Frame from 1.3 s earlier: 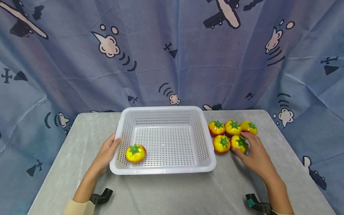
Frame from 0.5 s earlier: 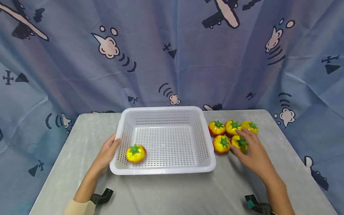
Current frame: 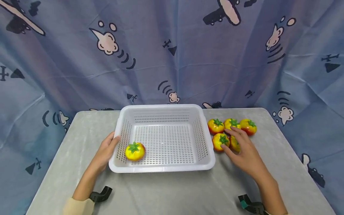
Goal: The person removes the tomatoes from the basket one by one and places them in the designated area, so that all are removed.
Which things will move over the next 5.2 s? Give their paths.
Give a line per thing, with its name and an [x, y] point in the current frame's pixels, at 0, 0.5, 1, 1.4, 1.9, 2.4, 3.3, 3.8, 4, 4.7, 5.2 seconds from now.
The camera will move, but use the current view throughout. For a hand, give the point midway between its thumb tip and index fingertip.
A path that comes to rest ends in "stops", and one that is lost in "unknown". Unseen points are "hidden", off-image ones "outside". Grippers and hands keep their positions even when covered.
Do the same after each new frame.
right hand: [229, 139] [217, 137] [202, 132] [190, 131] [178, 127] [168, 128] [154, 134] [149, 139] [146, 141] [138, 147] [137, 153]

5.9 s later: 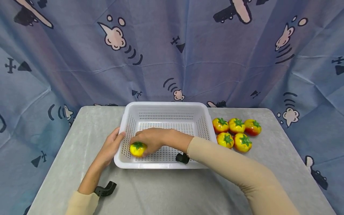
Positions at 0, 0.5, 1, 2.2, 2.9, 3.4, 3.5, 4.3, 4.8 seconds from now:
yellow-red tomato with green stem: [139, 149] [142, 145] [148, 143] [160, 138] [174, 136] [185, 133] [189, 131] [208, 131] [218, 133]
right hand: [142, 150] [145, 146] [150, 144] [164, 140] [177, 137] [188, 135] [192, 133] [212, 133] [220, 134]

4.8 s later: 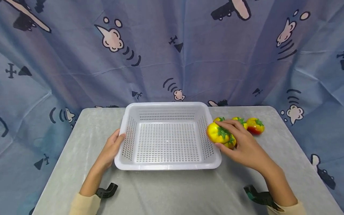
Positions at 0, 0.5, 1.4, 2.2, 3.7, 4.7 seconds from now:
yellow-red tomato with green stem: [218, 133] [235, 133] [255, 132] [263, 135] [263, 142] [263, 142]
right hand: [221, 134] [238, 134] [259, 131] [267, 133] [265, 139] [268, 136]

